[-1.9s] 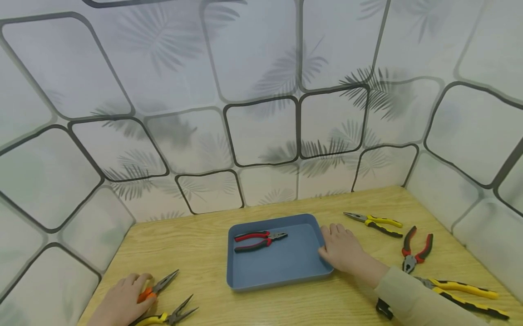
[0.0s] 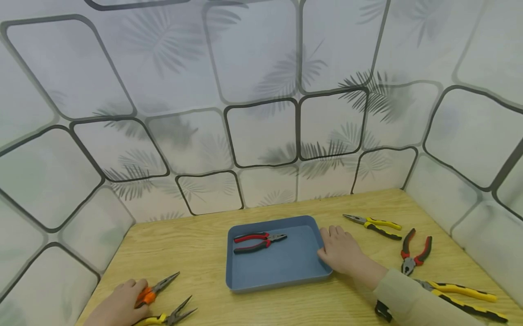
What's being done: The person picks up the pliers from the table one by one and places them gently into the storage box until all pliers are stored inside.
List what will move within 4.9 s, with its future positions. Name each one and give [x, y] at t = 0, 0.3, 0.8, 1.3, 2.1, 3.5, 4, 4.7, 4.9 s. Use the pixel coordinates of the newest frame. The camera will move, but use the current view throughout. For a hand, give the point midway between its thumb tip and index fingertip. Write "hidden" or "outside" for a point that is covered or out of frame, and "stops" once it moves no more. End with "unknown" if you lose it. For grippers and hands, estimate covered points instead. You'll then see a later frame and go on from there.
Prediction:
orange and black long-nose pliers: [150, 294] [150, 293] [149, 287] [151, 282] [161, 273] [186, 260] [195, 258] [205, 255] [210, 255]
left hand: [149, 302] [150, 300] [150, 291] [153, 282] [164, 275] [187, 264] [194, 263] [204, 260] [208, 258]

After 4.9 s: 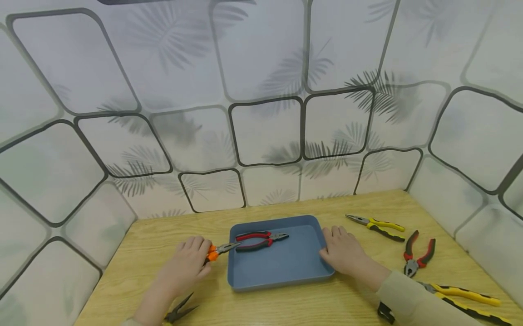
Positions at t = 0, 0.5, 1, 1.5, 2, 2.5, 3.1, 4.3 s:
orange and black long-nose pliers: [212, 253] [225, 251] [238, 249] [245, 250] [251, 250] [257, 251] [262, 252] [265, 253]
left hand: [210, 257] [222, 254] [236, 251] [242, 252] [247, 253] [253, 253] [257, 254] [261, 252]

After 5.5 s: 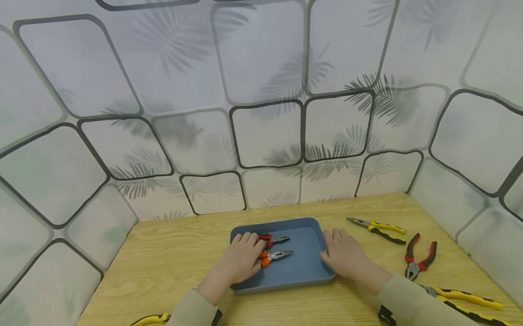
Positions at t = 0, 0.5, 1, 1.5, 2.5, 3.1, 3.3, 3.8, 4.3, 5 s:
left hand: [262, 253] [258, 256] [252, 255] [244, 258] [232, 261] [228, 264] [227, 266] [223, 269] [220, 273] [211, 279]

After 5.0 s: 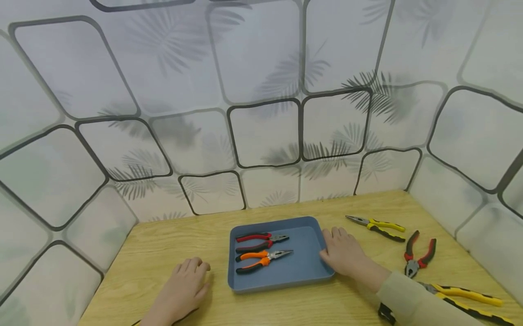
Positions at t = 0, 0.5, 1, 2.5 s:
left hand: [211, 279] [203, 283] [195, 294] [186, 314]

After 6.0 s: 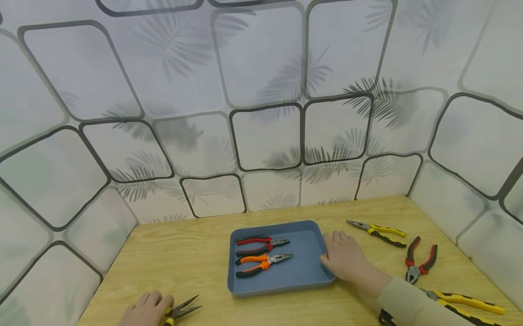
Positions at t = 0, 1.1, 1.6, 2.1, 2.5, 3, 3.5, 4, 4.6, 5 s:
yellow and black long-nose pliers: hidden [184, 304] [196, 294] [204, 285] [211, 282] [221, 277] [233, 274] [241, 272] [250, 269] [255, 267]

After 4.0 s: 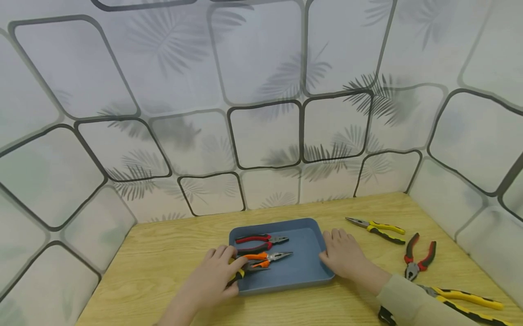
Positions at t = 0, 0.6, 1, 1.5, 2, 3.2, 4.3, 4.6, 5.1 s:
yellow and black long-nose pliers: [240, 271] [250, 268] [255, 266] [260, 265] [264, 265] [271, 263] stops
left hand: [243, 272] [251, 270] [255, 267] [261, 265] [266, 265] [272, 265] [270, 257] [265, 254] [256, 249]

